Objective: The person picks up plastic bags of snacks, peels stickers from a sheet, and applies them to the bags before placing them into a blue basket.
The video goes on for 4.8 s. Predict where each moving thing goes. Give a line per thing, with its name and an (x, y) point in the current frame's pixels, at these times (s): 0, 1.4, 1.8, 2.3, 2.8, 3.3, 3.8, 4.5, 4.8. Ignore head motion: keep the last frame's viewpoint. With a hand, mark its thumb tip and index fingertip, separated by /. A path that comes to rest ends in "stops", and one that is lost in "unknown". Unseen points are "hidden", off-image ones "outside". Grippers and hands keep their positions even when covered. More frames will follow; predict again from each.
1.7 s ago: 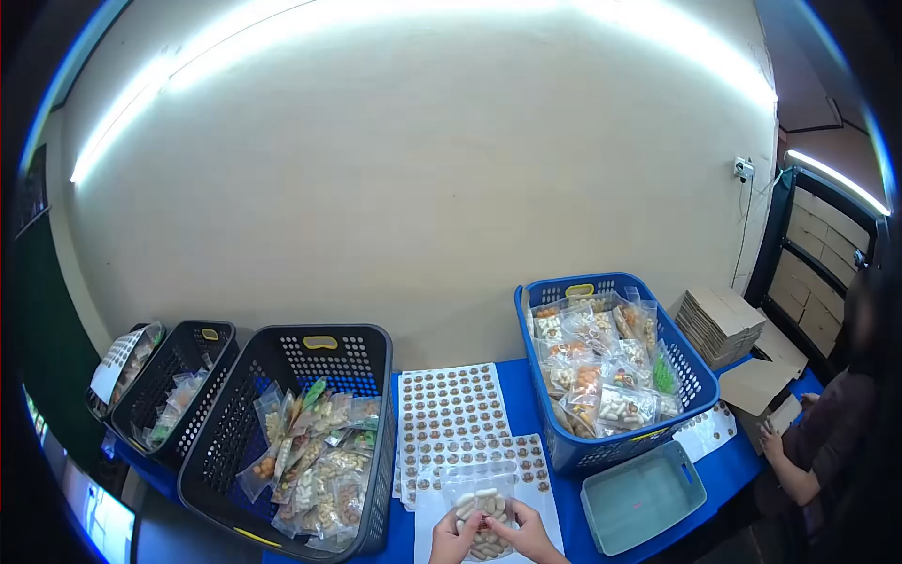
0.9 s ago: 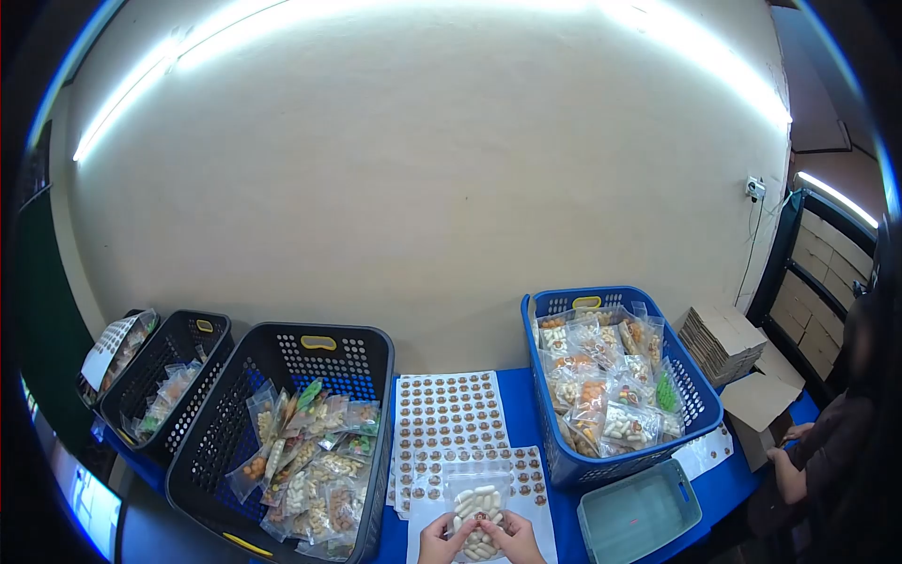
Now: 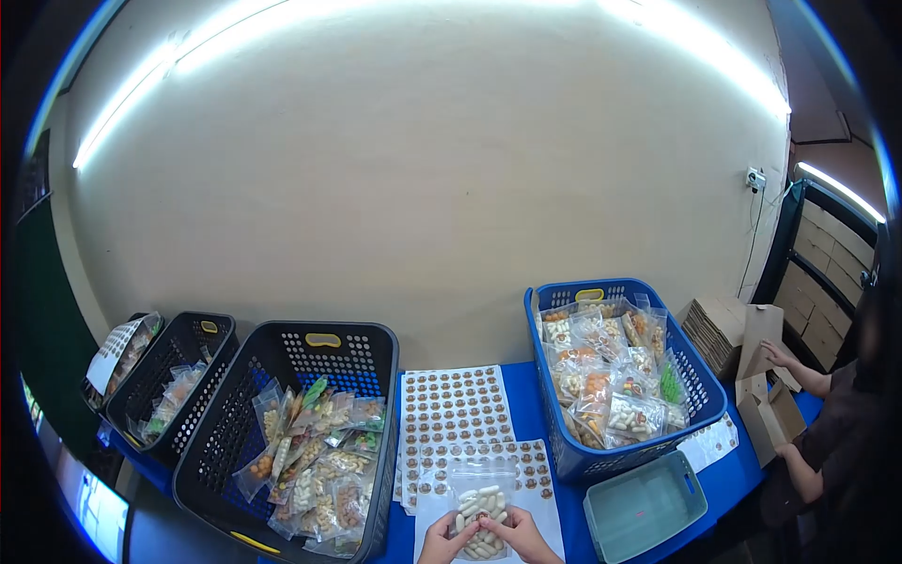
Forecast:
clear bag of white oblong snacks: (482, 513) (486, 522) (476, 533) (481, 544) (483, 538) (477, 546) (489, 540) (473, 527) (468, 530)
left hand: (474, 524)/(472, 514) (482, 536)/(475, 517) (448, 508)/(457, 507) (484, 527)/(483, 524) (470, 512)/(472, 517) (472, 510)/(481, 512) (486, 534)/(487, 529) (468, 501)/(462, 500) (458, 508)/(455, 509)
right hand: (485, 523)/(481, 514) (491, 534)/(490, 521) (478, 549)/(479, 528) (494, 532)/(499, 529) (503, 549)/(511, 546) (517, 550)/(519, 524) (499, 540)/(504, 536) (487, 537)/(499, 539) (485, 546)/(493, 548)

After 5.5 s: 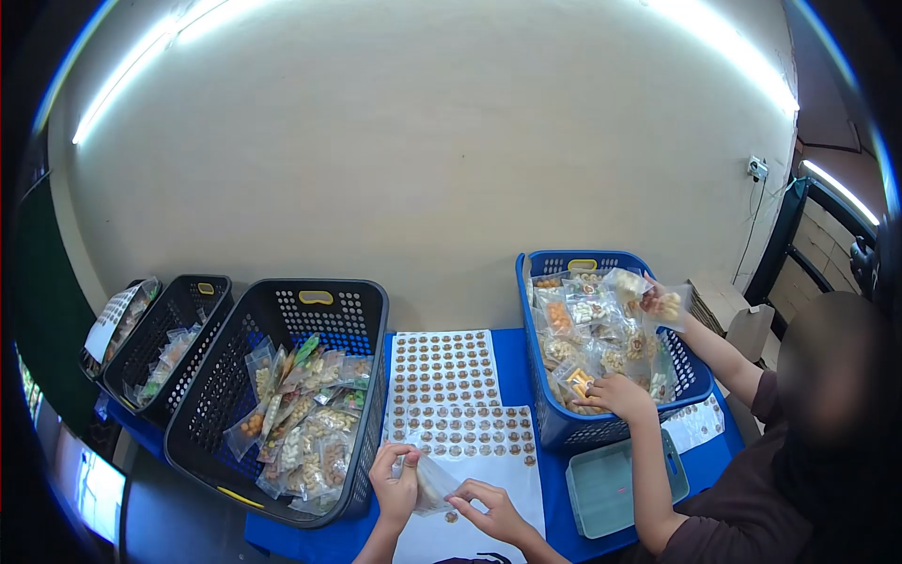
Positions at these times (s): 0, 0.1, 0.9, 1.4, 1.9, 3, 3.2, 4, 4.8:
clear bag of white oblong snacks: (431, 488) (438, 492) (458, 492) (442, 479) (450, 461) (460, 447) (447, 451) (617, 382) (617, 382)
left hand: (415, 451)/(415, 454) (424, 455)/(424, 456) (442, 477)/(446, 474) (431, 449)/(431, 450) (430, 425)/(439, 433) (438, 469)/(438, 457) (430, 472)/(433, 462) (241, 480)/(253, 474) (289, 394)/(286, 392)
right hand: (454, 502)/(452, 499) (463, 501)/(459, 499) (464, 472)/(479, 460) (437, 469)/(449, 473) (459, 476)/(472, 477) (483, 484)/(480, 476) (480, 494)/(475, 481) (619, 416)/(616, 419) (570, 483)/(572, 479)

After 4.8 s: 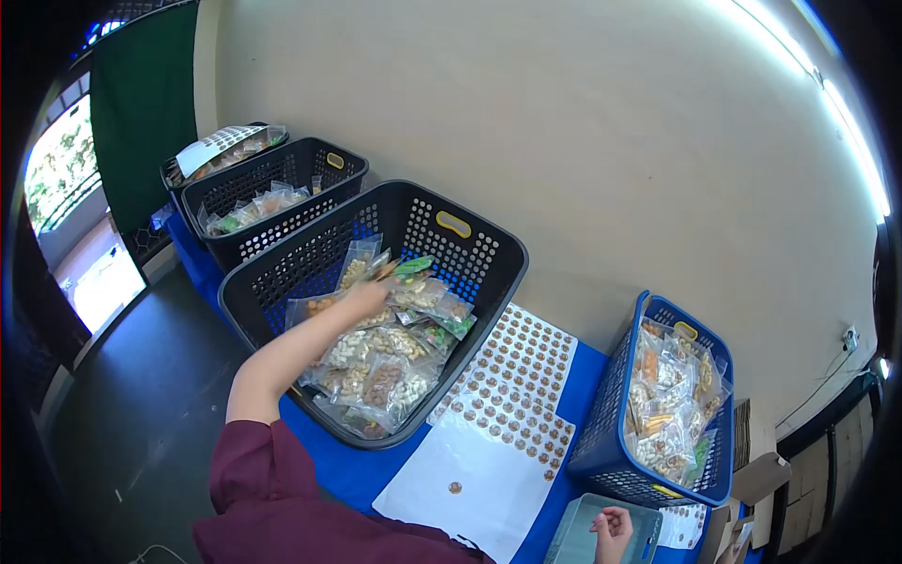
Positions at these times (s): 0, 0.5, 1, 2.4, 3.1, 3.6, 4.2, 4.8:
clear bag of white oblong snacks: hidden (380, 345) (445, 283) (536, 494) (523, 498) (518, 459) (408, 367) (403, 365)
left hand: (386, 301)/(383, 297) (345, 371)/(343, 363) (422, 301)/(433, 285) (536, 488)/(533, 486) (529, 468)/(532, 468) (511, 470)/(517, 457) (404, 387)/(403, 359) (400, 385)/(396, 357)
right hand: (603, 516)/(604, 513) (573, 511)/(574, 506) (569, 511)/(570, 510) (540, 498)/(546, 485) (545, 486)/(536, 474) (523, 489)/(511, 485) (533, 492)/(556, 479) (535, 487)/(551, 477)

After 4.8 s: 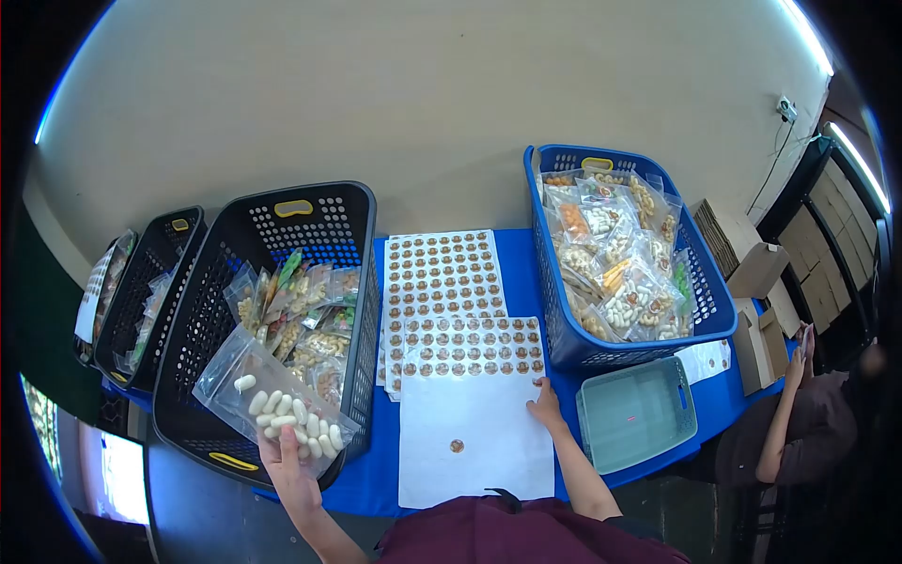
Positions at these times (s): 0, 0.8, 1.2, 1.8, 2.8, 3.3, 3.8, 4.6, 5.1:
clear bag of white oblong snacks: (276, 406) (423, 409) (464, 430) (464, 438) (470, 416) (456, 398) (452, 407) (489, 463) (509, 476)
round brown sticker: (538, 382) (522, 422) (470, 459) (469, 461) (470, 417) (455, 393) (451, 410) (494, 487) (515, 502)
left hand: (282, 429)/(269, 401) (426, 427)/(424, 401) (457, 442)/(464, 422) (465, 450)/(468, 430) (465, 422)/(471, 409) (447, 406)/(457, 398) (437, 404)/(453, 400) (483, 463)/(490, 449) (506, 481)/(510, 465)
right hand: (530, 401)/(540, 383) (528, 417)/(526, 408) (487, 445)/(485, 430) (483, 451)/(499, 432) (473, 415)/(471, 402) (460, 395)/(460, 391) (451, 411)/(456, 396) (494, 457)/(491, 443) (516, 468)/(507, 458)

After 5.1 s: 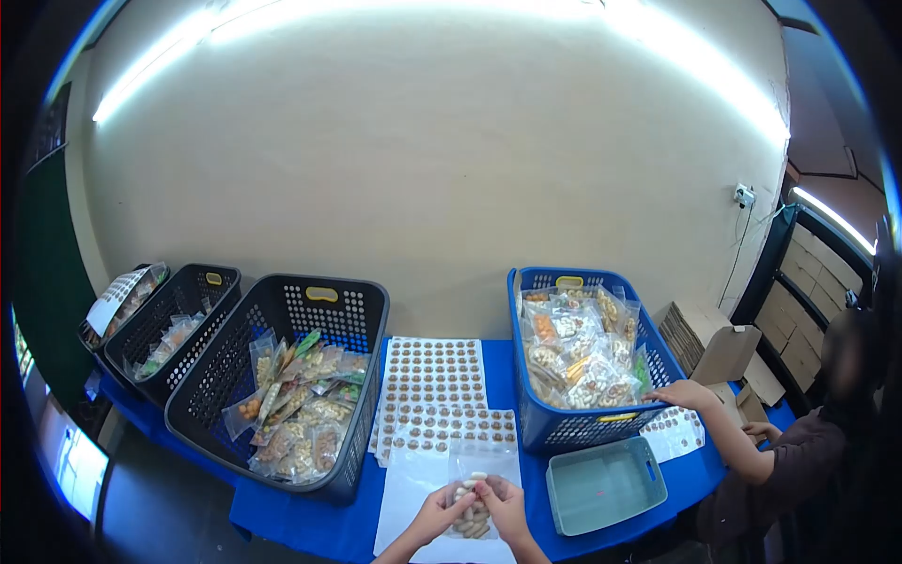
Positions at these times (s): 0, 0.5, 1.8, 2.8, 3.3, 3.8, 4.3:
clear bag of white oblong snacks: (475, 495) (488, 495) (589, 475) (565, 498) (521, 482) (573, 524) (568, 496)
round brown sticker: (475, 493) (503, 491) (630, 466) hidden hidden hidden hidden
left hand: (471, 497)/(476, 490) (503, 494)/(503, 480) (627, 461)/(619, 455) (614, 473)/(611, 475) (565, 448)/(561, 462) (611, 465)/(608, 461) (642, 461)/(635, 462)
right hand: (480, 485)/(473, 481) (509, 487)/(501, 477) (635, 470)/(625, 465) (626, 485)/(629, 485) (625, 500)/(625, 498) (643, 485)/(645, 482) (646, 472)/(650, 472)

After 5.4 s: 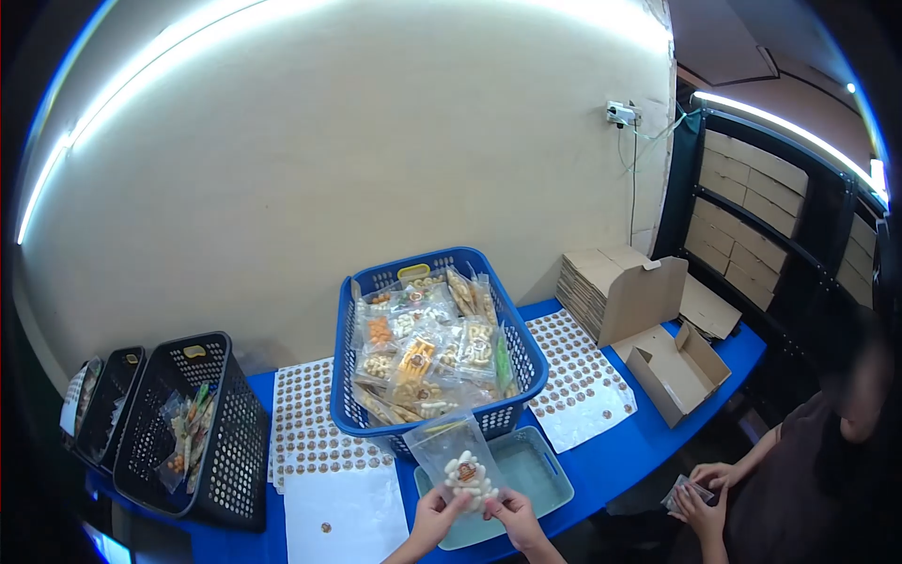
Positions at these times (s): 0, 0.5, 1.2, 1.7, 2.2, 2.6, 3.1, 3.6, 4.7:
clear bag of white oblong snacks: (459, 465) (477, 480) (362, 355) (412, 386) stops
round brown sticker: (465, 472) (477, 486) (362, 369) hidden hidden hidden hidden hidden hidden
left hand: (465, 496)/(466, 481) (474, 515)/(475, 508) (369, 399)/(361, 388) (299, 436)/(289, 417) (136, 471)/(122, 458) (131, 446)/(128, 439) (183, 425)/(180, 417) (192, 462)/(189, 450) (166, 465)/(164, 449)
right hand: (488, 503)/(482, 501) (487, 523)/(481, 522) (515, 522)/(510, 518) (501, 519)/(501, 514) (385, 526)/(384, 507) (362, 553)/(366, 535) (353, 549)/(370, 533) (361, 543)/(377, 533) (363, 550)/(367, 534)

